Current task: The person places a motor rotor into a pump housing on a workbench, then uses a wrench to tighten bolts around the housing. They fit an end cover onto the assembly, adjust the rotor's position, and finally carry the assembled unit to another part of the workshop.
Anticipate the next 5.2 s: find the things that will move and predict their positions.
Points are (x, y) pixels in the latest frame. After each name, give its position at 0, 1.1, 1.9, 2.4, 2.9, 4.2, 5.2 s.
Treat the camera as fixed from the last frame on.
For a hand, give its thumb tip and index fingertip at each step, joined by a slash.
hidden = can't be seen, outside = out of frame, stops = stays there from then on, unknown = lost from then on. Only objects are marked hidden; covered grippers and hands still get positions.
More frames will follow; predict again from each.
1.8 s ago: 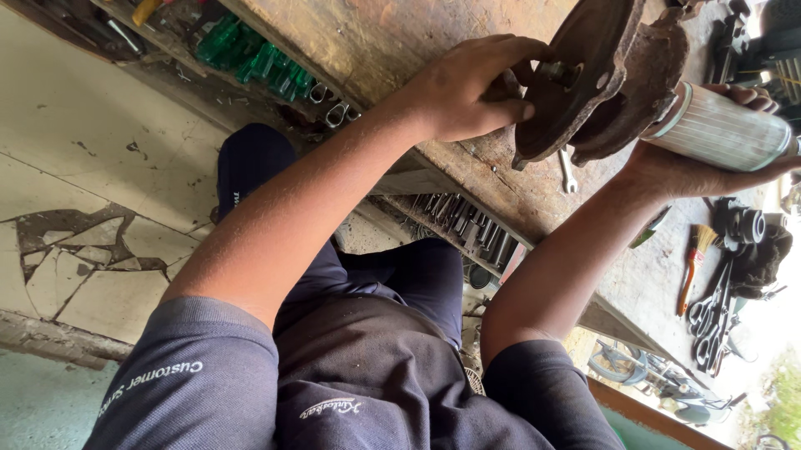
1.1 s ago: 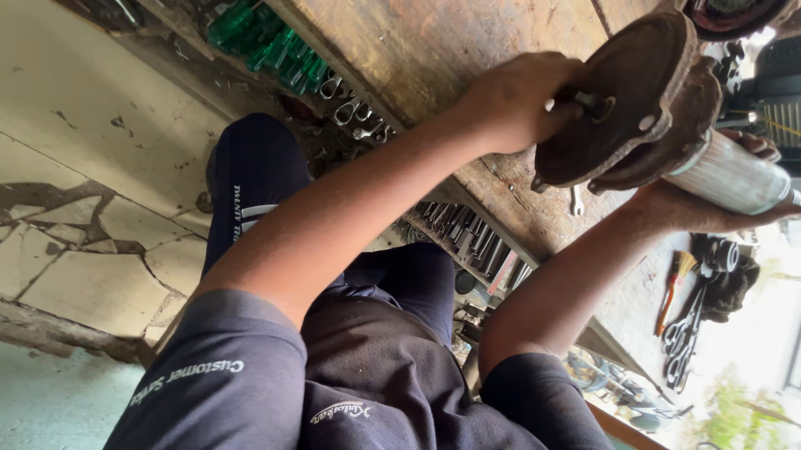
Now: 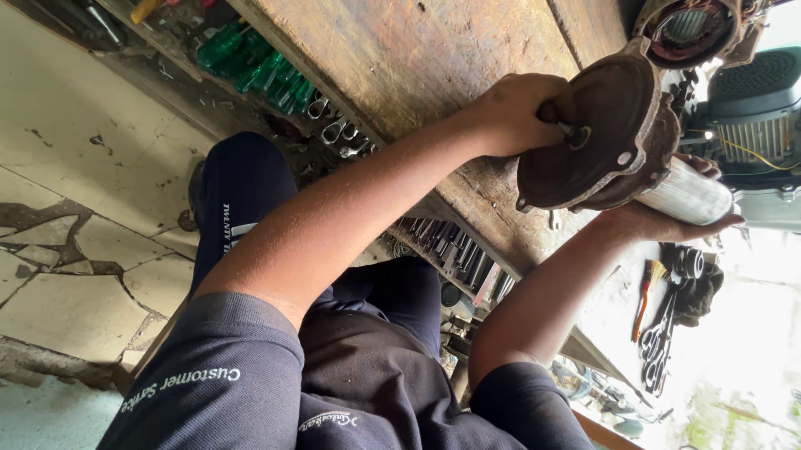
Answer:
motor rotor with rusty pump housing: (645, 162) (641, 175) (744, 145) hidden hidden hidden hidden
left hand: (562, 137)/(565, 116) (605, 175)/(561, 122) (571, 153)/(583, 74) unknown
right hand: (744, 218)/(721, 178) (719, 232)/(700, 179) outside unknown

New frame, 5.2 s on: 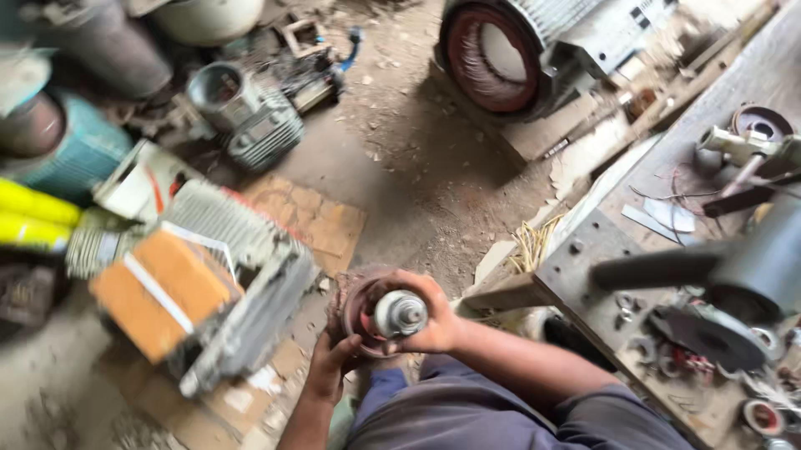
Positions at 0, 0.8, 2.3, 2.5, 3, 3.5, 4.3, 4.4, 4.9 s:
motor rotor with rusty pump housing: (388, 312) (468, 148) (527, 171) (530, 173) (545, 178) (533, 183) (533, 176) (535, 178) (534, 164)
left hand: (359, 340)/(358, 304) (437, 126)/(442, 140) (507, 178)/(504, 183) (511, 179)/(510, 184) (514, 182)/(513, 183) (511, 187)/(509, 186) (508, 182)/(511, 181) (509, 184)/(512, 182) (495, 182)/(497, 177)
right hand: (387, 358)/(380, 293) (476, 145)/(506, 136) (526, 157)/(543, 160) (530, 162)/(546, 164) (540, 160)/(559, 165) (537, 174)/(551, 181) (538, 166)/(550, 175) (540, 168)/(553, 175) (529, 168)/(544, 175)

